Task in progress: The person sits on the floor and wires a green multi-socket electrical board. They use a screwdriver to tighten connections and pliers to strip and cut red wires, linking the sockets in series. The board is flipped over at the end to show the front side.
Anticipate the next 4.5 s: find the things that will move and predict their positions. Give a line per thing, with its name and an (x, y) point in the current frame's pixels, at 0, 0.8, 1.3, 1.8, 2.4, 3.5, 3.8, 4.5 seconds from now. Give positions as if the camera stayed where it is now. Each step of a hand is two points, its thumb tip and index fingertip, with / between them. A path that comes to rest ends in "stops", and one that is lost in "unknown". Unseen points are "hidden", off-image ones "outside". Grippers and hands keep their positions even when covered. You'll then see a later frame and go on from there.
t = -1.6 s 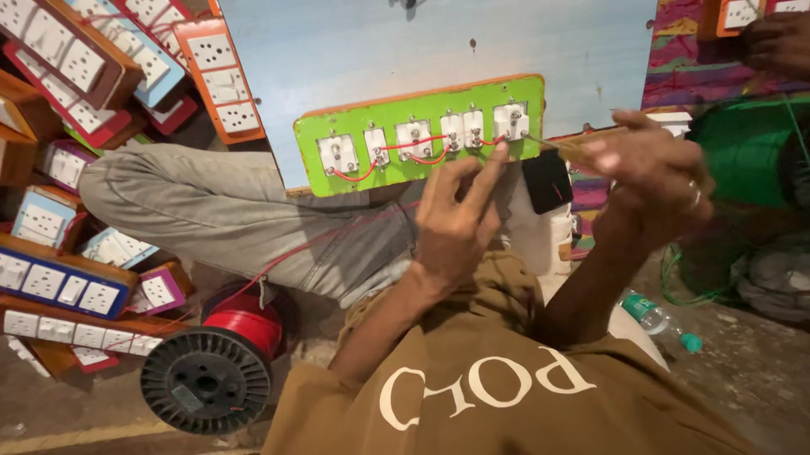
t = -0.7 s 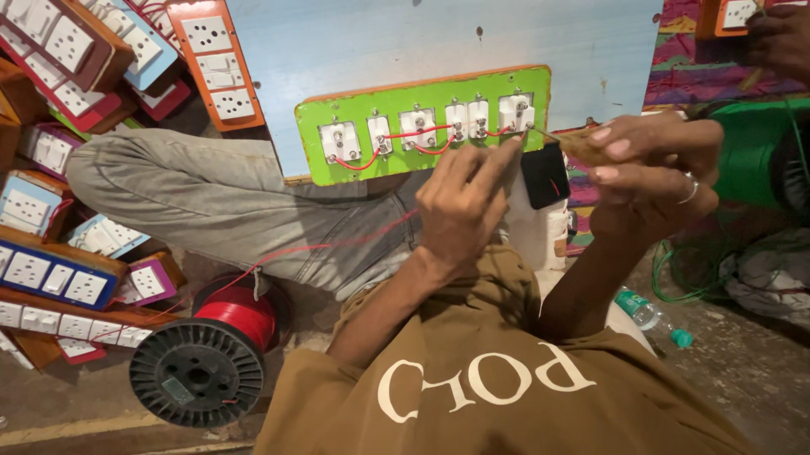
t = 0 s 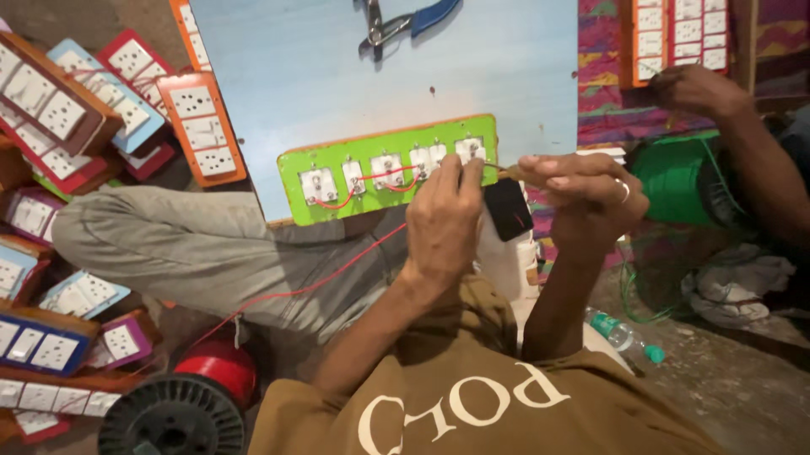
amber-handled screwdriver: (521, 173) (525, 187) (339, 143) stops
blue-handled pliers: (397, 23) (397, 23) (397, 23) (523, 28) (409, 221) (487, 210) (510, 205) (476, 113)
long red wire: (323, 279) (317, 283) (309, 287) (309, 284) (266, 284) (276, 285) (295, 271) (273, 291)
left hand: (471, 190)/(476, 162) (476, 191)/(487, 164) (490, 162)/(485, 144) (483, 170)/(477, 151) (382, 200)/(369, 188) (412, 203)/(392, 203) (471, 173)/(429, 173) (469, 235)/(408, 191)
right hand: (546, 168)/(556, 176) (540, 189)/(557, 159) (414, 70)/(420, 51) (522, 30)/(516, 41) (399, 241)/(402, 226) (456, 215)/(473, 186) (478, 208)/(500, 153) (451, 142)/(475, 87)

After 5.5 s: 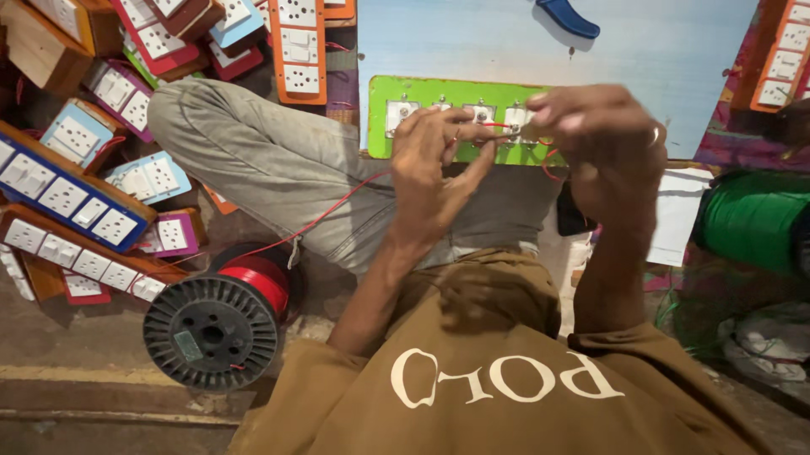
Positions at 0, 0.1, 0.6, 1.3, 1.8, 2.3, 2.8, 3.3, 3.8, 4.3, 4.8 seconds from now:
amber-handled screwdriver: (544, 129) (532, 141) (578, 126) (551, 183) (542, 177) (540, 172) (548, 166) (552, 157) (537, 154) stops
long red wire: (332, 210) (331, 208) (328, 208) (333, 212) (332, 215) (330, 217) (335, 237) (340, 228) (338, 224) (342, 221) (343, 220)
left hand: (491, 141)/(477, 126) (490, 142)/(477, 125) (501, 135)/(475, 132) (469, 162)/(469, 144) (466, 163)/(468, 145) (461, 173)/(479, 137) (467, 158)/(498, 123) (502, 153)/(482, 132) (495, 148)/(478, 134) (499, 148)/(483, 125) (497, 145)/(473, 128)
right hand: (553, 142)/(571, 121) (542, 177)/(555, 153) (641, 153)/(667, 123) (507, 153)/(517, 145) (503, 147)/(510, 141) (501, 142)/(512, 136) (504, 154)/(533, 115) (586, 162)/(612, 152) (531, 166)/(556, 155) (564, 146)/(561, 135) (560, 149)/(556, 150)

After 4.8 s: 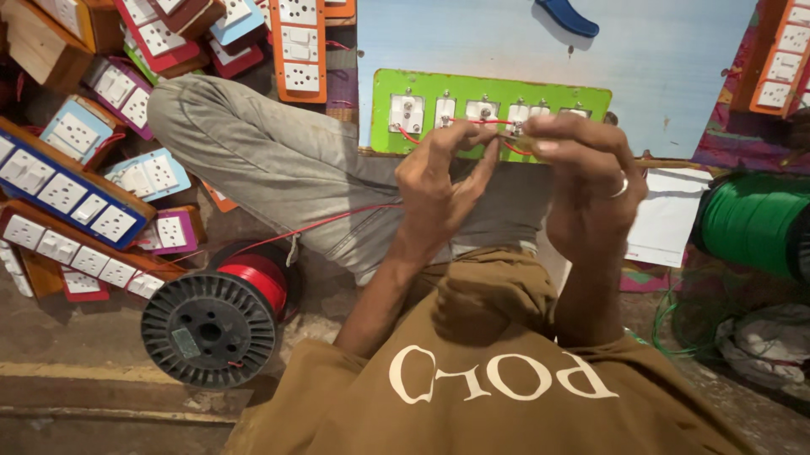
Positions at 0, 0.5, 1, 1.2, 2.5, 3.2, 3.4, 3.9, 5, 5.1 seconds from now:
amber-handled screwdriver: (532, 145) (536, 158) (537, 150) (527, 152) (495, 65) stops
blue-handled pliers: (562, 13) (562, 13) (562, 13) (562, 13) hidden (428, 181) (447, 196) (470, 205) (586, 159) (614, 143)
long red wire: (342, 214) (342, 214) (340, 212) (340, 212) (275, 208) (291, 229) (283, 228) (296, 230) (341, 199) (340, 205)
left hand: (497, 141)/(473, 124) (496, 142)/(483, 119) (496, 141)/(492, 117) (492, 145)/(490, 120) (397, 146)/(391, 123) (411, 155)/(394, 133) (414, 166)/(393, 148) (433, 197)/(407, 207) (528, 158)/(477, 140) (513, 178)/(467, 141)
right hand: (559, 145)/(555, 145) (539, 159)/(551, 145) (527, 169)/(557, 144) (524, 159)/(538, 141) unknown

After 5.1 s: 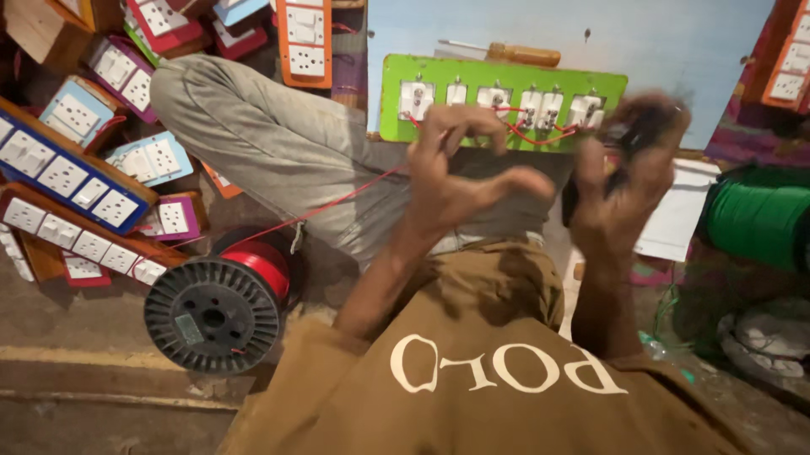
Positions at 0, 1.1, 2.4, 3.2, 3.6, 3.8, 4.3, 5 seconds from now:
green multi-socket board: (501, 102) (512, 102) (513, 96) (513, 96) (513, 96) (513, 96) (513, 96) (513, 88)
amber-handled screwdriver: (509, 53) (486, 111) (497, 160) (489, 152) (488, 147) (486, 148) (487, 138) (479, 103)
blue-handled pliers: (635, 136) outside stops
long red wire: (348, 196) (320, 180) (306, 208) (303, 213) (299, 211) (298, 200) (307, 192) (298, 189)
left hand: (526, 171)/(480, 133) (453, 118)/(430, 121) (400, 148)/(398, 143) (414, 147)/(420, 118) (410, 143)/(429, 104) (410, 133)/(423, 100) (419, 113)/(427, 88) (452, 112)/(431, 77)
right hand: (575, 133)/(621, 90) (510, 103)/(524, 86) (463, 130)/(473, 119) (455, 116)/(466, 107) (455, 113)/(466, 106) (456, 113)/(466, 106) (458, 109)/(466, 94) (512, 106)/(537, 81)

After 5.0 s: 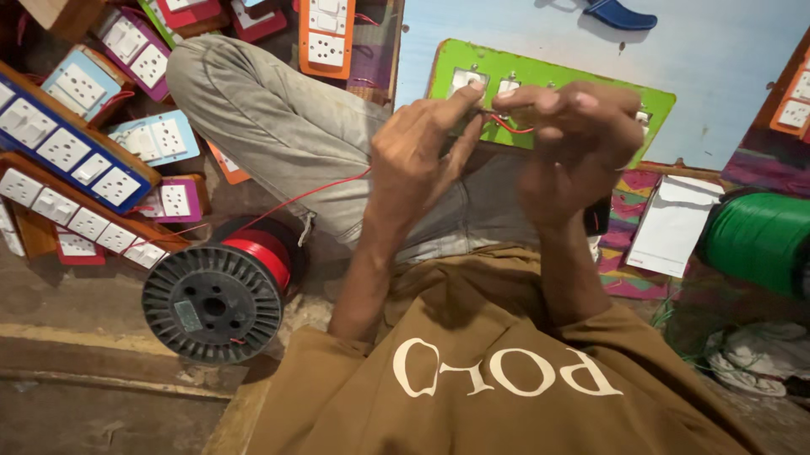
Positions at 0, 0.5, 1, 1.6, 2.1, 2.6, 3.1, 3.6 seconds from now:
long red wire: (323, 188) (324, 188) (330, 186) (328, 188) (330, 193) (334, 189) (307, 214) (474, 206)
left hand: (483, 120)/(472, 84) (475, 114)/(479, 79) (480, 116)/(480, 92) (483, 120)/(463, 85) (472, 126)/(491, 89) (519, 128)/(502, 110) (512, 128)/(553, 121) (459, 225)/(460, 192)
right hand: (556, 121)/(589, 100) (521, 151)/(520, 166) (550, 117)/(557, 93) (534, 127)/(525, 134) (502, 134)/(519, 112) (514, 134)/(515, 109) (513, 143)/(565, 129) (396, 280)/(390, 264)

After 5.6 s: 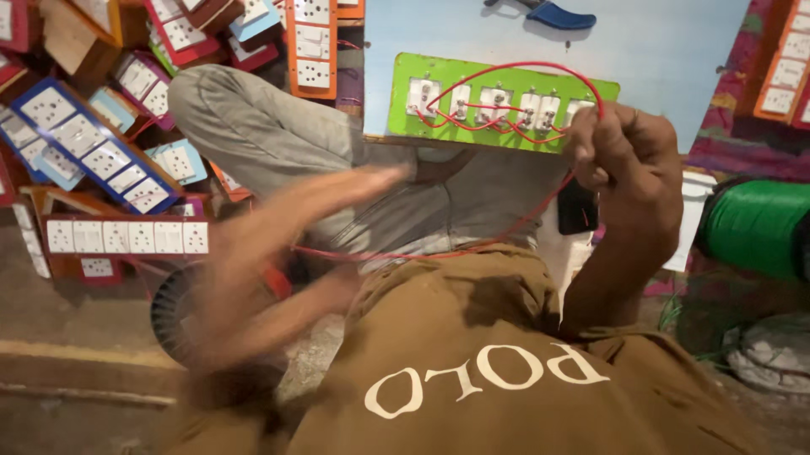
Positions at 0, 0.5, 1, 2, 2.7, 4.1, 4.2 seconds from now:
amber-handled screwdriver: hidden hidden (476, 47) (476, 47) (476, 47) (615, 39) (614, 37)
blue-handled pliers: (547, 13) (547, 13) outside (593, 182) (599, 148) hidden hidden
long red wire: (513, 230) (389, 188) (382, 189) (489, 224) (364, 208) stops
left hand: (349, 212)/(307, 138) (519, 129)/(517, 109) (513, 139)/(533, 97) (552, 155)/(571, 126) (567, 166)/(538, 150) (502, 124)/(510, 106) (502, 123)/(511, 106)
right hand: (608, 110)/(590, 156) (528, 11)/(539, 22) (645, 5)/(636, 29) (548, 201)/(551, 187) (557, 161)/(563, 154) (619, 46)/(603, 52) (617, 45)/(602, 51)

